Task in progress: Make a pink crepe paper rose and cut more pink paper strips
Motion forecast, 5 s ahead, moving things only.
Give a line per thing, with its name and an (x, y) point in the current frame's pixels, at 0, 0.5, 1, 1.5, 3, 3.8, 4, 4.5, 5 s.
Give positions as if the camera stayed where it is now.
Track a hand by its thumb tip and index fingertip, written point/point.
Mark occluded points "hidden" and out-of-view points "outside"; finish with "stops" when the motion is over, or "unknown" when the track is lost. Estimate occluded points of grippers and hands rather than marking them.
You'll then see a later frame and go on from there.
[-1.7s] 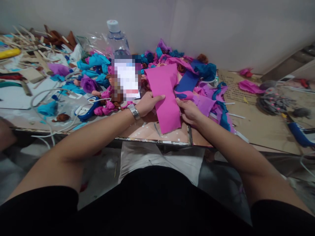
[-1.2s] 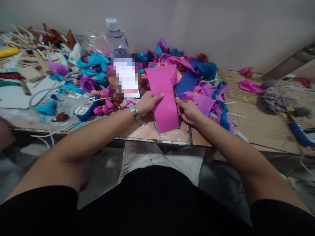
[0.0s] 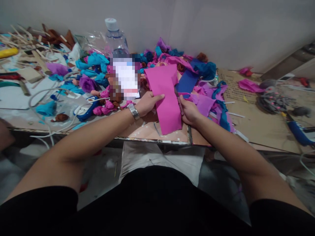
right hand: (178, 93)/(172, 101) (173, 96)/(170, 100) (173, 96)/(173, 103) (173, 96)/(176, 104) (174, 95)/(177, 105) (173, 96)/(174, 105) (174, 95)/(176, 105) (172, 96)/(174, 105) (174, 94)/(178, 106)

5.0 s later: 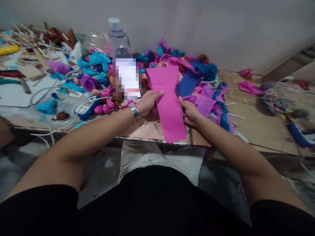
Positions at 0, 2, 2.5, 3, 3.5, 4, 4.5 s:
small scissors: (178, 98) hidden hidden hidden (174, 93) (174, 94) hidden
left hand: (164, 92)/(164, 96) (168, 100)/(167, 103) (167, 96)/(165, 99) (162, 89)/(162, 93) (160, 92)/(158, 95) stops

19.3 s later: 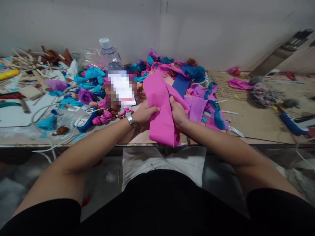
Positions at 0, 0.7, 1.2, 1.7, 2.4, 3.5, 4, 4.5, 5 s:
small scissors: (170, 98) (170, 99) (169, 99) (168, 98) hidden hidden (163, 100) (160, 101) (160, 100)
left hand: (160, 108)/(157, 105) (161, 102)/(157, 96) (161, 101)/(158, 99) (157, 96)/(157, 98) (159, 99)/(161, 102) (154, 93)/(155, 92) (153, 93)/(156, 92) (154, 88)/(155, 92) (153, 91)/(152, 88)

